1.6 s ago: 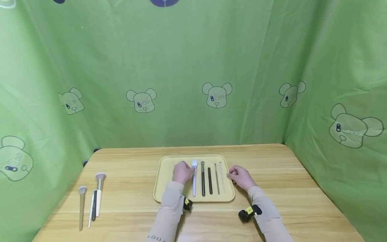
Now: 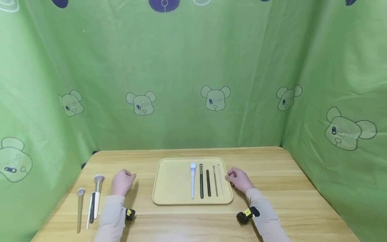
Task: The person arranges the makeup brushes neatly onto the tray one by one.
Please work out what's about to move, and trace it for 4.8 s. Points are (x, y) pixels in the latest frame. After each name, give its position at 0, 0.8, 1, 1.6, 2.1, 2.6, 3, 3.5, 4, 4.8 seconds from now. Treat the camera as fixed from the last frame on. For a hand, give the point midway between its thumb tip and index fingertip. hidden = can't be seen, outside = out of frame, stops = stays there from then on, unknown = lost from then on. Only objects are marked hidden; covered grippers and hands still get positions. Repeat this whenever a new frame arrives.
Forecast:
large powder brush with white handle: (97, 196) (97, 196) (97, 196) (98, 195) (100, 196) (101, 195) (102, 194) (103, 192) (108, 189) (123, 183)
slim black makeup brush: (93, 208) hidden hidden hidden hidden hidden hidden hidden hidden (119, 199)
left hand: (144, 175) (115, 178) (111, 183) (109, 190) (112, 192) (112, 191) (114, 189) (116, 188) (122, 185) (136, 180)

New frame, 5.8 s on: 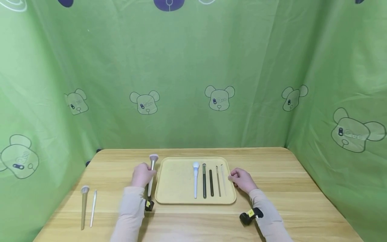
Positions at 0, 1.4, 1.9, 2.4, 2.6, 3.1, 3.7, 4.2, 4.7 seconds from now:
large powder brush with white handle: (151, 175) (182, 176) (185, 177) stops
left hand: (164, 171) (193, 172) (196, 174) stops

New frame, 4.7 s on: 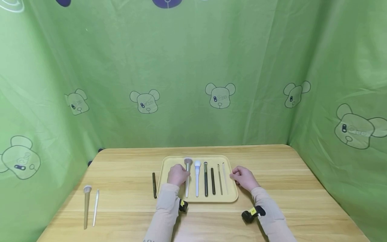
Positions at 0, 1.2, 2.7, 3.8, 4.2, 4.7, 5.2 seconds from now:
slim black makeup brush: (154, 186) (154, 186) (154, 185) (151, 185) (150, 181) (152, 178) (161, 177)
left hand: (197, 173) (189, 168) (162, 177) (162, 179) (162, 175) (164, 172) (172, 171)

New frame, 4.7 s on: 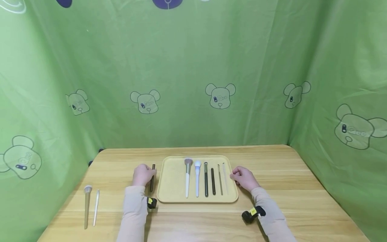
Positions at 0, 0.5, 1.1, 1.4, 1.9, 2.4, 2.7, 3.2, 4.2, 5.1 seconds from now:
slim black makeup brush: (152, 178) (161, 177) (173, 180) (177, 181) (179, 182) stops
left hand: (164, 172) (172, 171) (183, 173) (187, 174) (189, 175) stops

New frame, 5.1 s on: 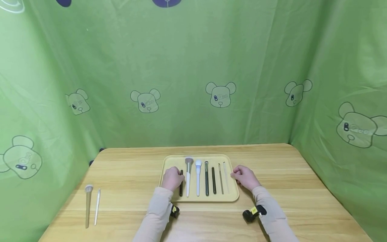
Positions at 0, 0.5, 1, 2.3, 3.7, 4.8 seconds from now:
left hand: (191, 177) (190, 177) (189, 172) (152, 174) (109, 196) (109, 199)

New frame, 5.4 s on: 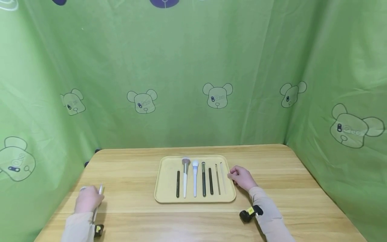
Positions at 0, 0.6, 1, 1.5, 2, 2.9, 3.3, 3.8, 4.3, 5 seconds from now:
slim white makeup brush: (97, 204) (111, 191) (123, 183) (138, 179) (151, 177) (167, 178) (170, 180) stops
left hand: (111, 195) (123, 185) (135, 178) (150, 174) (163, 171) (178, 174) (180, 176) stops

